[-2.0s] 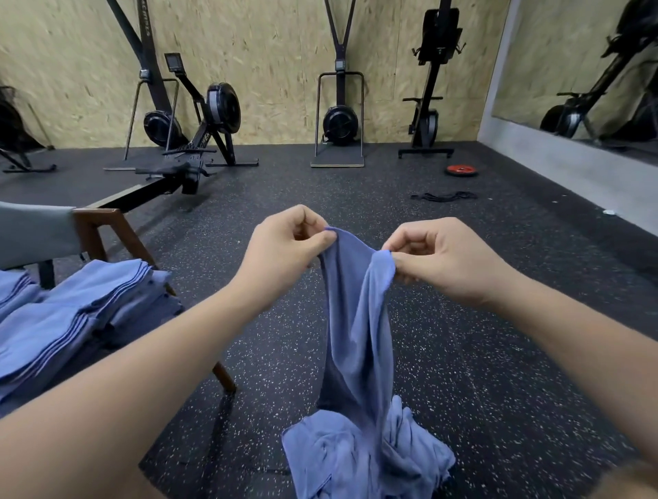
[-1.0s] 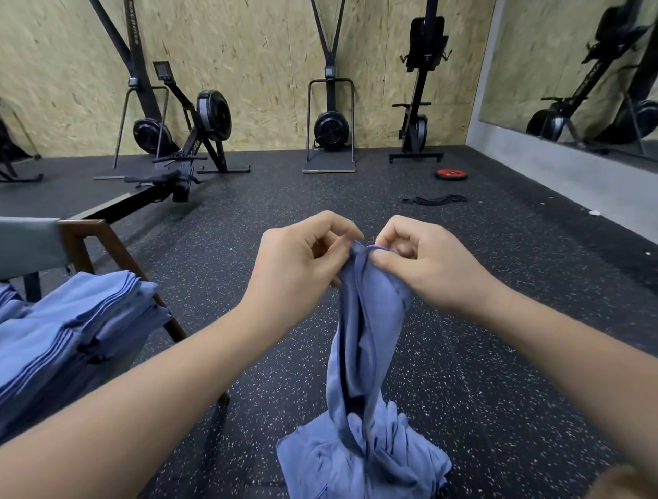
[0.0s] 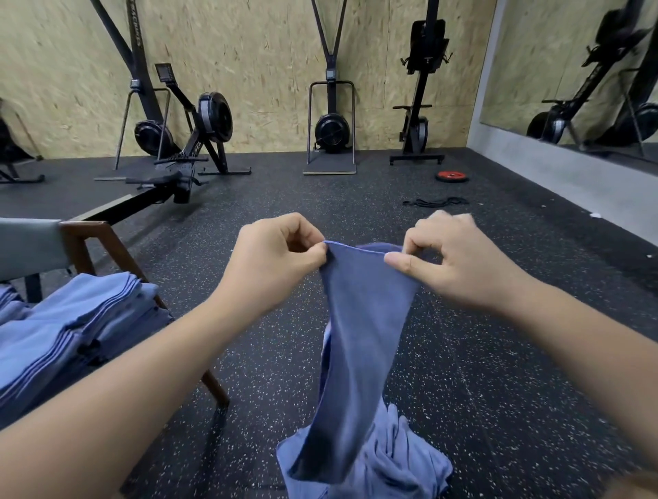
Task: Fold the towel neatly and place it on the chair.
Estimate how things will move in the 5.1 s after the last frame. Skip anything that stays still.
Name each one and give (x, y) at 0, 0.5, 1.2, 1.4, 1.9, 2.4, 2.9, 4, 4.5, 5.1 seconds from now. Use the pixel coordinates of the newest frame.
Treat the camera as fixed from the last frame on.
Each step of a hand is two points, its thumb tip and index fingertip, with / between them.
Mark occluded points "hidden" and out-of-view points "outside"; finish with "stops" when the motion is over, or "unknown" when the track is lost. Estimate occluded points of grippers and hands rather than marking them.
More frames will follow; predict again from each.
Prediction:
blue fitness towel: (358, 345) (331, 365) (346, 353) (338, 338) (318, 330) (339, 344) (380, 368) (362, 345) (367, 345) (367, 362)
left hand: (319, 251)/(317, 255) (334, 260)/(331, 263) (320, 244)/(316, 248) (304, 234)/(299, 240) (272, 231)/(269, 233) (301, 244)/(300, 250) (336, 266)/(340, 265) (320, 264)/(319, 264) (336, 275)/(340, 252) (355, 285)/(347, 268)
right hand: (391, 256)/(421, 269) (344, 315)/(351, 302) (375, 299)/(387, 301) (383, 301)/(377, 296) (403, 325)/(380, 330) (375, 279)/(377, 285) (370, 276)/(361, 285) (390, 265)/(402, 267) (400, 288)/(415, 270) (362, 278)/(372, 285)

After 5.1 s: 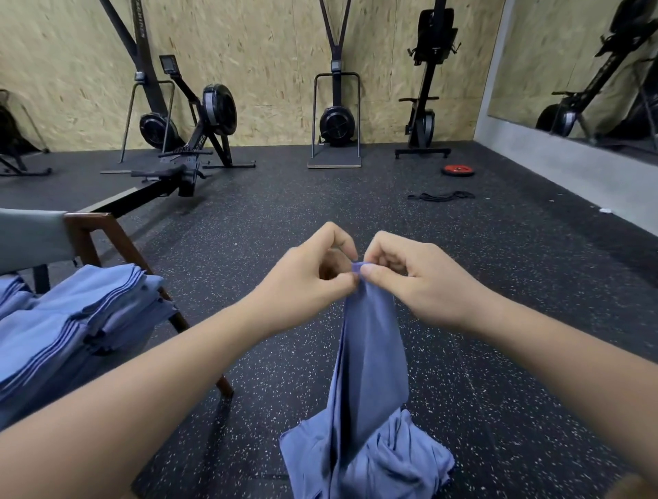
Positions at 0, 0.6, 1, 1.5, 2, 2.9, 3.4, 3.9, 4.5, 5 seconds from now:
blue fitness towel: (370, 355) (401, 318) (391, 300) (369, 338) (354, 343) (369, 313) (377, 309) (383, 309) (384, 308) (339, 362)
left hand: (358, 278)/(351, 260) (351, 325)/(354, 320) (316, 321)/(318, 308) (340, 302)/(339, 303) (321, 315)/(325, 309) (273, 298)/(283, 294) (278, 290)/(280, 285) (287, 302)/(291, 291) (279, 297)/(275, 285) (280, 289)/(281, 292)
right hand: (366, 271)/(376, 278) (413, 221)/(418, 228) (466, 196)/(468, 204) (361, 294)/(367, 273) (356, 304)/(368, 310) (410, 282)/(418, 290) (426, 279)/(434, 288) (435, 278)/(444, 287) (435, 279)/(443, 287) (400, 296)/(398, 287)

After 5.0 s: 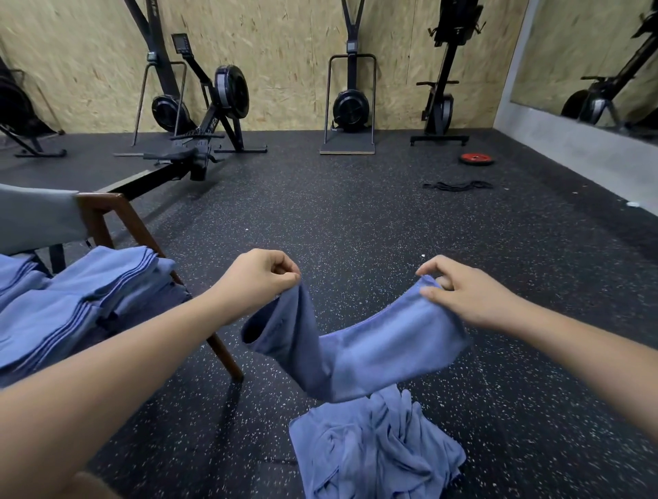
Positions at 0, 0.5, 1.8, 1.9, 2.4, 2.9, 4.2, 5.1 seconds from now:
blue fitness towel: (355, 355) (353, 355) (370, 337) (373, 335) (374, 338) (364, 325) (393, 307) (420, 266)
left hand: (295, 277)/(296, 280) (352, 288)/(326, 277) (351, 290)/(350, 270) (346, 286)/(353, 282) (360, 293)/(341, 299) (324, 280)/(325, 277) (364, 332)/(355, 323) (338, 292)/(340, 275)
right hand: (422, 288)/(419, 278) (373, 291)/(358, 272) (379, 274)/(387, 282) (381, 272)/(393, 281) (379, 274)/(393, 283) (394, 267)/(402, 274) (406, 244)/(412, 248) (481, 199)/(482, 210)

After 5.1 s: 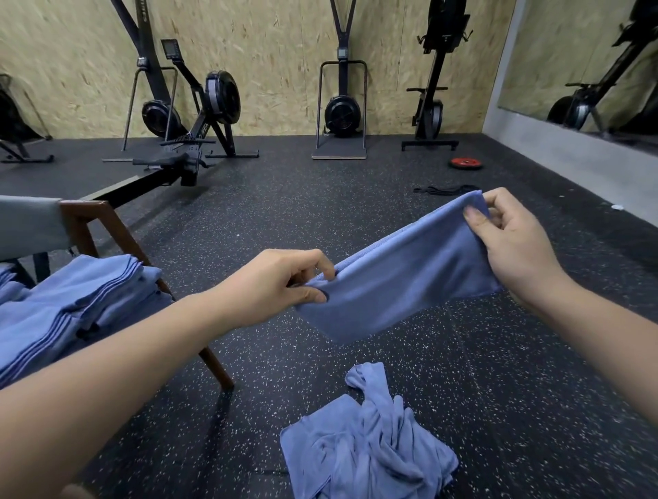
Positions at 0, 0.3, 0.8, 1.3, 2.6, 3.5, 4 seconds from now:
blue fitness towel: (406, 273) (403, 279) (403, 288) (406, 276) (369, 278) (350, 303) (340, 291)
left hand: (325, 299)/(327, 283) (321, 305)/(314, 294) (342, 280)/(326, 278) (322, 292)/(294, 300) (292, 224)/(288, 244) (359, 282)/(345, 257) (321, 263)/(312, 249)
right hand: (466, 205)/(467, 217) (460, 209)/(461, 220) (467, 218)/(465, 223) (471, 211)/(475, 223) (441, 220)/(449, 232) (378, 263)/(356, 260) (366, 305)/(353, 284)

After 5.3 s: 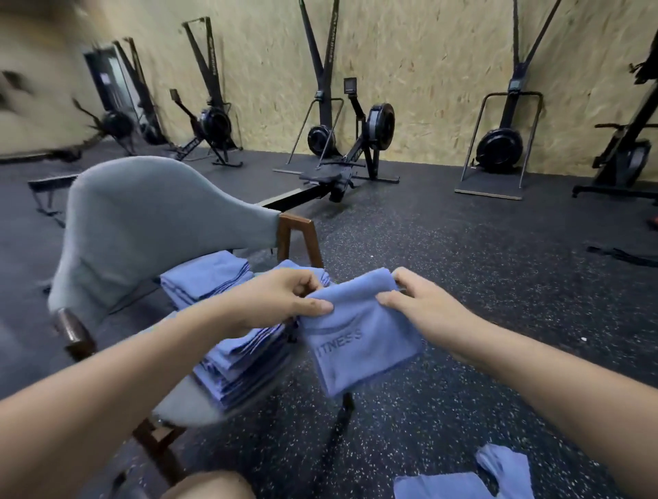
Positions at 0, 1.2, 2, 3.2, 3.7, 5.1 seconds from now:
blue fitness towel: (360, 331) (305, 273) (286, 271) stops
blue fitness towel: (440, 488) (440, 488) (440, 488) outside outside outside
left hand: (332, 305)/(313, 304) (298, 271)/(291, 268) (452, 497)/(447, 486) outside outside (497, 351)/(497, 363)
right hand: (379, 294)/(388, 301) (331, 269)/(335, 264) outside outside outside outside

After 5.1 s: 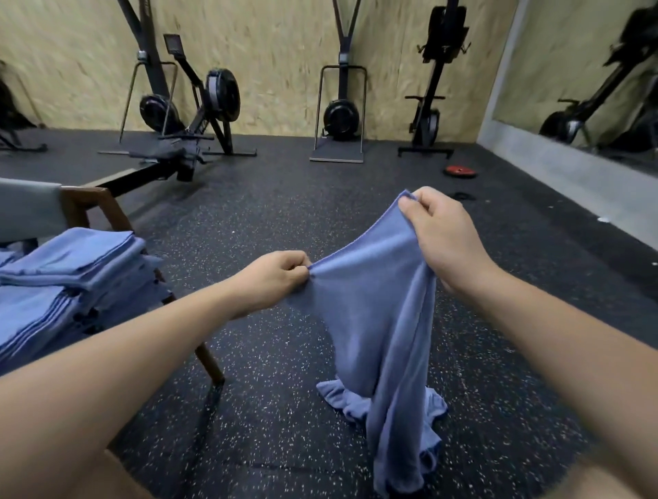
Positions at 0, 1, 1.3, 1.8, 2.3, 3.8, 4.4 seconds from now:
blue fitness towel: (380, 309) (349, 309) (347, 316) (348, 344) (340, 342) (349, 313) (358, 337)
left hand: (301, 274)/(303, 283) (284, 209)/(273, 220) (313, 220)/(300, 234) (344, 238)/(341, 251) (341, 241)/(343, 239) (312, 230)/(307, 229) (358, 256)/(350, 246)
right hand: (403, 197)/(420, 223) (454, 187)/(450, 210) (405, 211)/(408, 229) (355, 238)/(361, 252) (362, 251)/(357, 247) (401, 243)/(421, 238) (358, 252)/(370, 258)

